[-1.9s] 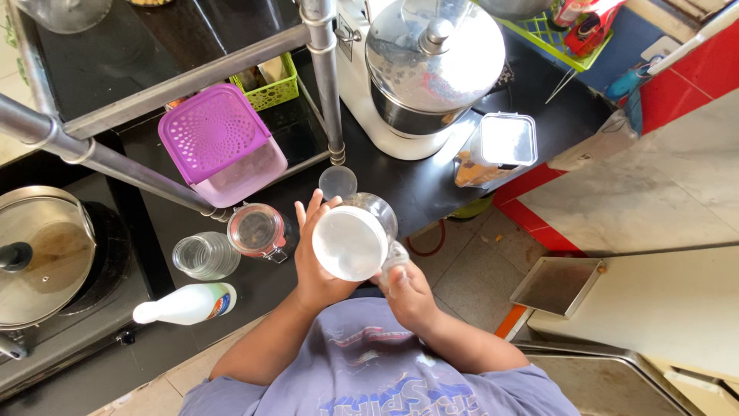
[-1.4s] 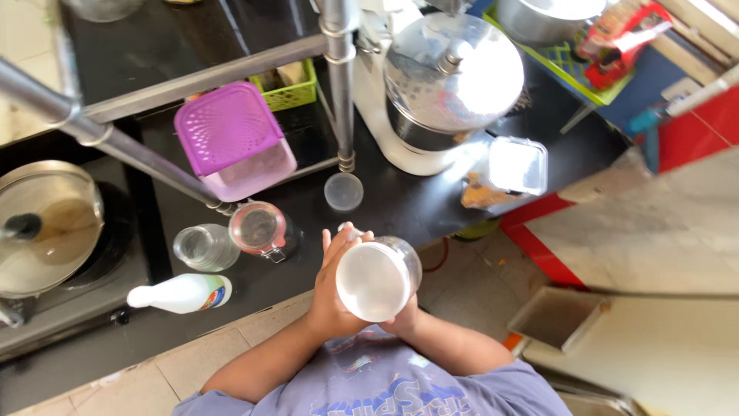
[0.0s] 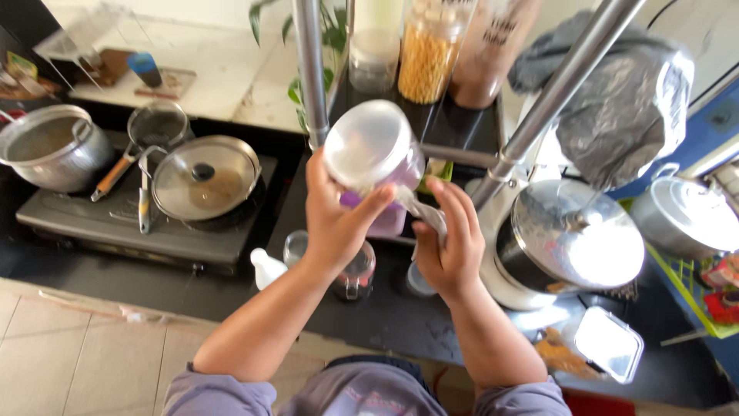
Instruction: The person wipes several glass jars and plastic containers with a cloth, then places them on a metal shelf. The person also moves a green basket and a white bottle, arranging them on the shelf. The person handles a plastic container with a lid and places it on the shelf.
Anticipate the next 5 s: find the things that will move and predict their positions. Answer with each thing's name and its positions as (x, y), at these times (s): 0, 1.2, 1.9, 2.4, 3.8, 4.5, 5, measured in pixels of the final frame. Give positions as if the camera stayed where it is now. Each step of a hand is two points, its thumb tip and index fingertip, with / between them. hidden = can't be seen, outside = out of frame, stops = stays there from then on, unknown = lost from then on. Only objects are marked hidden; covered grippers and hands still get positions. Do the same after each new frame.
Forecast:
clear jar with white lid: (373, 148) (370, 17) (382, 37) stops
small round translucent plastic container: (419, 281) (419, 281) (419, 281) (419, 281) (404, 296) (411, 292) (427, 269)
white wiping cloth: (425, 214) hidden (444, 242) (456, 300) (395, 310) (436, 273) (441, 280)
left hand: (387, 191)/(349, 146) (356, 63)/(345, 9) (410, 208)/(408, 166) (408, 320)/(406, 306) (411, 314)/(399, 274) (422, 320)/(404, 265) (442, 305)/(414, 236)
right hand: (423, 217)/(438, 188) (376, 80)/(388, 32) (435, 242)/(435, 226) (440, 315)/(452, 291) (419, 324)/(408, 312) (428, 316)/(425, 289) (436, 305)/(444, 278)

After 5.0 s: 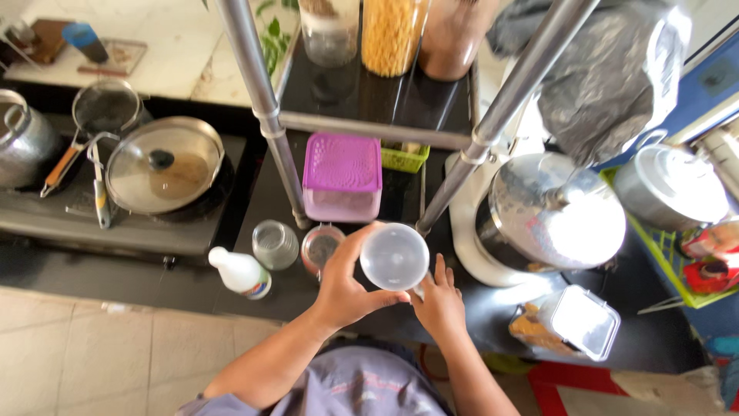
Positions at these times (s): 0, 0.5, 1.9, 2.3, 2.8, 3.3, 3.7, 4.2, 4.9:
small round translucent plastic container: (394, 258) (357, 77) outside hidden hidden hidden hidden hidden hidden
white wiping cloth: (415, 264) (420, 271) (420, 271) (413, 267) (406, 263) (349, 237) (320, 281) (317, 279) (332, 241)
glass clip-top jar with orange seal: (322, 248) (322, 248) (322, 248) (322, 248) (324, 241) (349, 262) (350, 260) (353, 258) (338, 273)
left hand: (407, 299)/(376, 225) (385, 136)/(312, 57) (355, 33)/outside (343, 267)/(340, 254) (349, 283)/(299, 243) (357, 288)/(342, 246) (356, 294)/(341, 250) (355, 290)/(344, 251) (354, 298)/(336, 257)
right hand: (413, 288)/(420, 261) (375, 132)/(412, 73) outside (381, 216)/(383, 206) (405, 285)/(417, 265) (372, 255)/(371, 244) (346, 290)/(338, 270) (339, 291)/(333, 265) (346, 254)/(351, 231)

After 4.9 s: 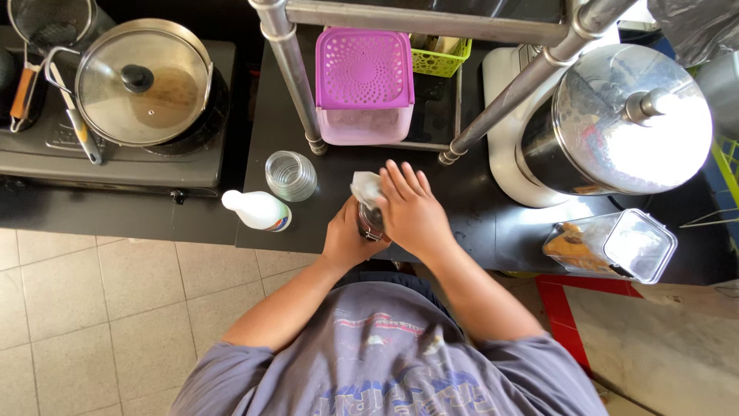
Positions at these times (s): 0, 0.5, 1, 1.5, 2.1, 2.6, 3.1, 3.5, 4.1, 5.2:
white wiping cloth: (367, 187) (392, 228) (399, 211) (407, 202) (379, 195) (409, 218) (412, 205) (400, 186) hidden (388, 206)
glass clip-top jar with orange seal: (372, 217) (386, 208) (376, 200) (381, 206) (371, 206) (378, 211) (379, 207) (386, 205) (377, 197) (365, 214)
left hand: (388, 238)/(363, 197) (395, 234)/(367, 189) (388, 225)/(356, 181) (377, 240)/(365, 176) (385, 234)/(342, 186) (379, 243)/(370, 173) (348, 212)/(349, 189) (383, 217)/(374, 175) (409, 215)/(367, 164) (363, 243)/(368, 186)
right hand: (381, 198)/(384, 170) (409, 234)/(405, 212) (396, 221)/(395, 199) (405, 205)/(394, 202) (386, 204)/(386, 197) (408, 220)/(397, 210) (410, 222)/(396, 194) (443, 187)/(390, 171) (402, 180)/(372, 165) (396, 196)/(388, 190)

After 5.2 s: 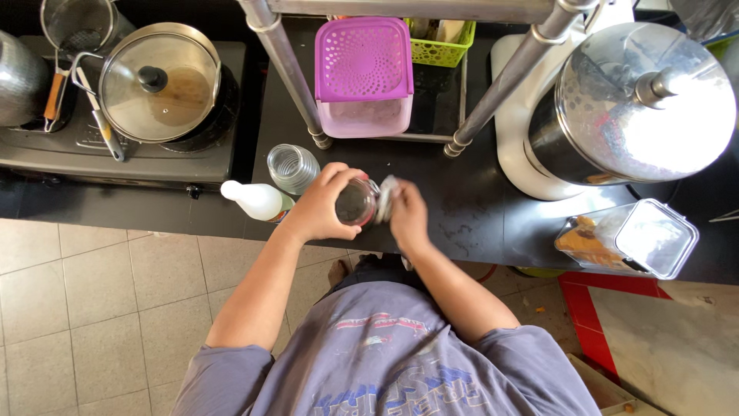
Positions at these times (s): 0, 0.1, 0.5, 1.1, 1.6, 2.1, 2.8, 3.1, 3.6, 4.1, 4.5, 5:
white wiping cloth: (387, 196) (388, 177) (391, 180) (395, 195) hidden hidden (384, 211) (392, 212) (406, 215) (416, 199) (424, 187) (424, 187)
glass clip-top jar with orange seal: (357, 202) (360, 204) (365, 204) (363, 204) (364, 198) (358, 191) (353, 187) (361, 201) (355, 204) (370, 183) (413, 86) outside
left hand: (355, 232)/(360, 175) (358, 236)/(364, 177) (362, 234)/(361, 164) (357, 237)/(365, 169) (369, 225)/(359, 168) (369, 199)/(339, 165) (349, 192)/(321, 170) (363, 219)/(334, 180) (366, 233)/(334, 181) (399, 227)/(352, 163) (432, 186)/(325, 63) outside
right hand: (394, 186)/(387, 180) (400, 175)/(389, 165) (392, 179)/(376, 181) (401, 187)/(374, 183) (388, 185)/(374, 184) (387, 210)/(396, 184) (382, 218)/(378, 202) (415, 194)/(392, 190) (401, 208)/(407, 195) (381, 226)/(421, 178) (379, 161)/(486, 82) outside

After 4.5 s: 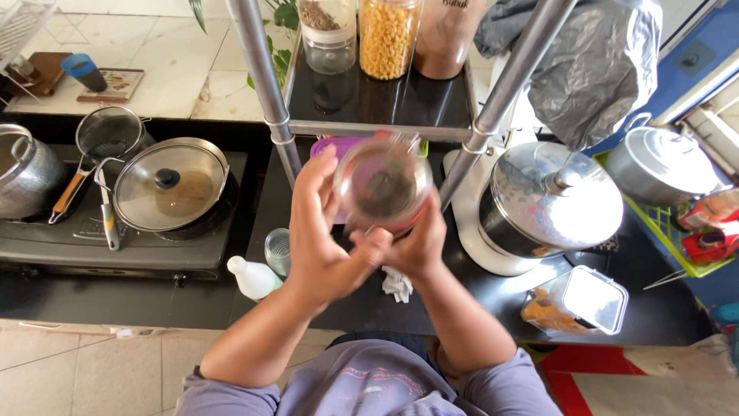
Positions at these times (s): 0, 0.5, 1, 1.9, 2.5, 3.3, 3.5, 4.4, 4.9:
white wiping cloth: (397, 283) (397, 283) (397, 283) (397, 283) (379, 266) (378, 269) (378, 273) (352, 261) (356, 275)
glass clip-top jar with orange seal: (385, 188) (444, 20) (438, 33) (442, 78) stops
white plastic bottle: (255, 278) (255, 278) (255, 278) (255, 278) (255, 278) (239, 259) (259, 263) (329, 255) (329, 260)
left hand: (389, 237)/(326, 163) (404, 131)/(375, 66) (416, 115)/(397, 55) (411, 137)/(417, 90) (332, 293)/(325, 277) (265, 272)/(233, 256) (279, 281)/(252, 259) (338, 282)/(330, 247) (344, 287)/(325, 254)
right hand: (358, 234)/(425, 181) (399, 79)/(466, 13) (405, 82)/(485, 33) (430, 101)/(478, 70) (355, 279)/(355, 257) (372, 285)/(370, 257) (376, 285)/(370, 262) (353, 268)/(350, 250) (365, 284)/(357, 265)

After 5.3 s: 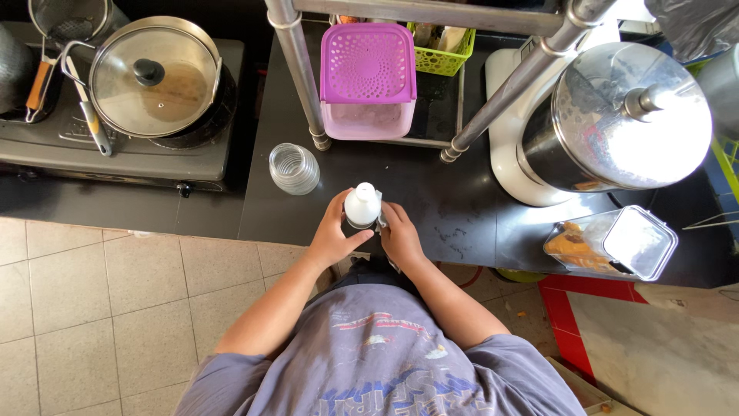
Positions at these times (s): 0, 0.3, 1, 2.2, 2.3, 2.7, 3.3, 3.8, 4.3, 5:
white wiping cloth: (380, 215) (385, 205) (398, 212) (398, 212) (398, 212) (398, 212) (398, 212) (395, 205) (390, 158) (337, 117)
white plastic bottle: (363, 206) (355, 203) (345, 203) (311, 210) (310, 209) (317, 208) (335, 205) (332, 200) (334, 194) (334, 194)
plastic container with purple perforated lid: (367, 79) (367, 79) (374, 87) (404, 138) (406, 145) (429, 179) (488, 215) stops
left hand: (370, 234)/(351, 190) (367, 223)/(343, 190) (361, 219)/(333, 187) (328, 225)/(292, 200) (327, 224)/(290, 198) (331, 225)/(297, 195) (347, 224)/(314, 194) (339, 221)/(311, 193) (301, 174)/(266, 139) (310, 79)/(298, 67)
right hand: (386, 225)/(379, 203) (394, 218)/(388, 200) (406, 142)/(406, 130) (423, 203)/(428, 202) (425, 210)/(428, 211) (438, 248)/(444, 249) (473, 272)/(480, 275) (393, 236)/(387, 213) (400, 166)/(395, 156) (354, 131)/(340, 123)

